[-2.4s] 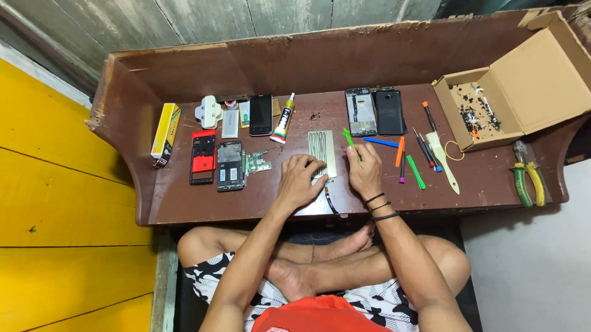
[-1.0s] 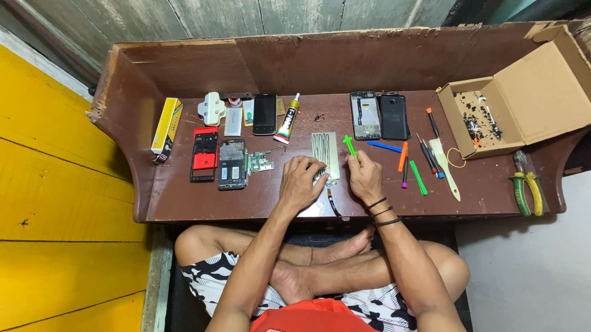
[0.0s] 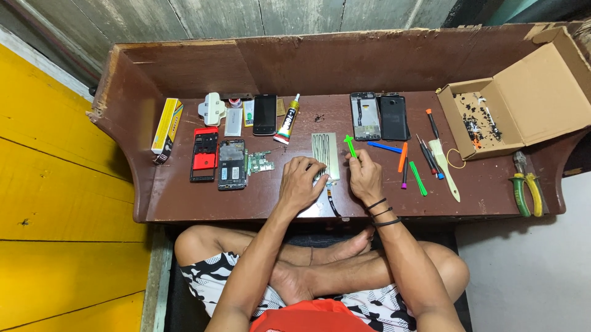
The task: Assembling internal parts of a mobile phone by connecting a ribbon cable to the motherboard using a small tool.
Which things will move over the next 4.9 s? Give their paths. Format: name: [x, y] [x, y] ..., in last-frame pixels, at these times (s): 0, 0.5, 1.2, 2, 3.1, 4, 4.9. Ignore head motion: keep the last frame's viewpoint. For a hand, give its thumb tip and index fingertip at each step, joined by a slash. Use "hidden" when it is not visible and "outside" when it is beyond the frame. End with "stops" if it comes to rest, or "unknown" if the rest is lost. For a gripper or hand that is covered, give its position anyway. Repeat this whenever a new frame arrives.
green plastic pry tool: [352, 148] [352, 149] [357, 158] [353, 159] [371, 149] [370, 147] [359, 151]
silver display panel with ribbon cable: [325, 157] [325, 157] [325, 157] [325, 157] [336, 151] [332, 141] [339, 140]
left hand: [326, 176]/[325, 168] [326, 177]/[325, 169] [329, 181]/[327, 170] [333, 188]/[331, 174] [337, 188]/[338, 168] [340, 166]/[337, 153] [338, 162]/[338, 152]
right hand: [351, 159]/[346, 159] [352, 158]/[346, 158] [349, 158]/[350, 155] [351, 156]/[348, 153] [364, 151]/[369, 140] [368, 152]/[370, 143] [357, 150]/[355, 145]

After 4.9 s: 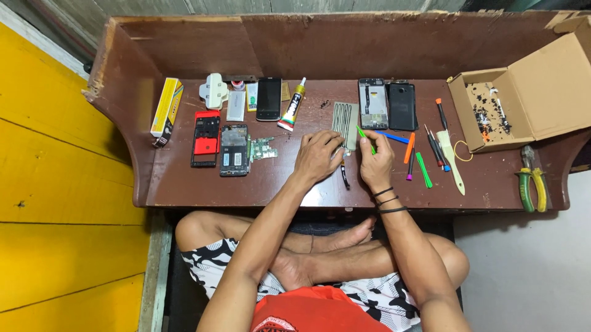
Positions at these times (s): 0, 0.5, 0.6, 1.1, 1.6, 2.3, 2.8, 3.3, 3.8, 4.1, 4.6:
green plastic pry tool: [366, 140] [367, 142] [368, 142] [368, 143] [369, 143] [448, 170] [500, 174] [497, 173] [454, 186] [393, 148] [370, 152]
silver display panel with ribbon cable: [344, 127] [344, 129] [344, 129] [344, 129] [344, 129] [344, 129] [344, 129] [344, 129] [344, 129] [344, 129] [333, 134]
left hand: [343, 150]/[343, 140] [321, 107]/[328, 102] [324, 108]/[325, 102] [319, 99]/[321, 100] [322, 98]/[321, 100] [394, 78]/[395, 77] [497, 108]/[507, 110] [480, 102]/[486, 97] [349, 143]/[343, 142] [330, 157]/[330, 144] [342, 171]/[335, 155]
right hand: [363, 139]/[362, 133] [364, 141]/[363, 135] [364, 141]/[364, 135] [364, 142]/[364, 137] [365, 141]/[364, 136] [443, 170]/[447, 164] [498, 175]/[503, 171] [498, 176]/[500, 172] [450, 179]/[454, 175] [386, 148]/[387, 143] [364, 152]/[365, 146]

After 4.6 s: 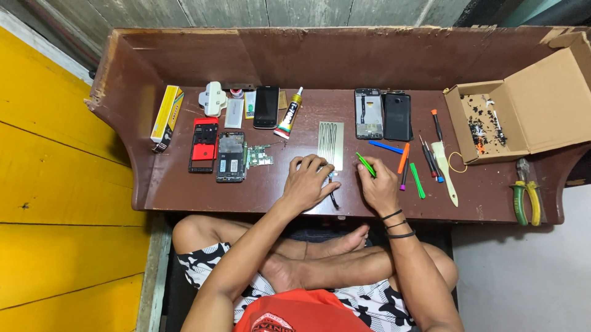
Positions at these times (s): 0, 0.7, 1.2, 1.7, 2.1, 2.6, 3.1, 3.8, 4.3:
green plastic pry tool: [367, 165] [366, 167] [361, 166] [344, 154] [336, 159] stops
silver display panel with ribbon cable: [331, 147] [321, 136] stops
left hand: [338, 184]/[332, 168] [331, 173]/[324, 155] [330, 172]/[324, 155] [329, 168]/[327, 154] [322, 161]/[324, 157] [324, 164]/[318, 163] [326, 169]/[319, 169] [321, 163]/[315, 162] [322, 164]/[315, 161]
right hand: [360, 166]/[361, 160] [364, 168]/[360, 156] [357, 167]/[355, 158] [338, 154]/[335, 145] [331, 161]/[334, 155] [335, 161]/[346, 149] [334, 163]/[348, 144] [338, 159]/[347, 146] [338, 158]/[347, 147]

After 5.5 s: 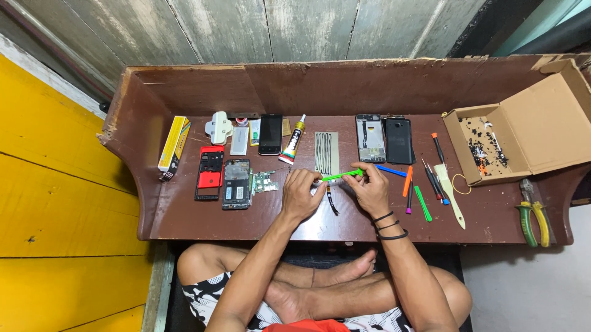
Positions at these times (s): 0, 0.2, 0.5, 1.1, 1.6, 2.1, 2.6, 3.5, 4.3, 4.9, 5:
green plastic pry tool: [343, 175] [342, 175] [342, 174] [343, 174] [346, 175] [361, 166] [351, 168] stops
right hand: [343, 176]/[352, 165] [343, 176]/[352, 165] [343, 177]/[352, 165] [343, 177]/[352, 165] [351, 174]/[355, 166] [355, 165]/[356, 166] [347, 164]/[349, 170] [345, 165]/[346, 171] stops

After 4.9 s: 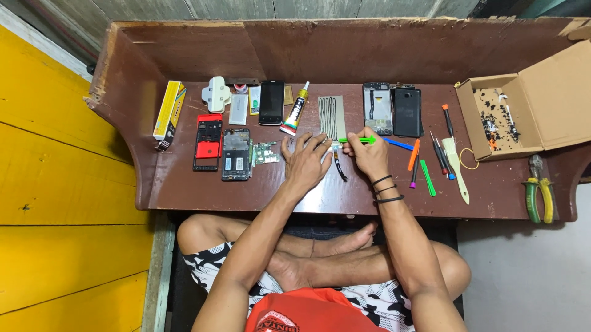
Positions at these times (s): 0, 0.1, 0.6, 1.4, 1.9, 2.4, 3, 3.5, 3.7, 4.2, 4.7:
green plastic pry tool: [356, 140] [355, 140] [354, 140] [353, 140] [354, 140] [368, 136] [361, 126] [357, 138] [355, 135] [352, 142] [350, 143]
right hand: [349, 137]/[349, 143] [346, 137]/[348, 143] [346, 137]/[347, 142] [344, 138]/[345, 144] [342, 138]/[343, 143] [364, 126]/[359, 131] [361, 132]/[356, 123] [352, 135]/[349, 128] [356, 134]/[351, 126] [347, 140]/[343, 135] [346, 142]/[343, 140]

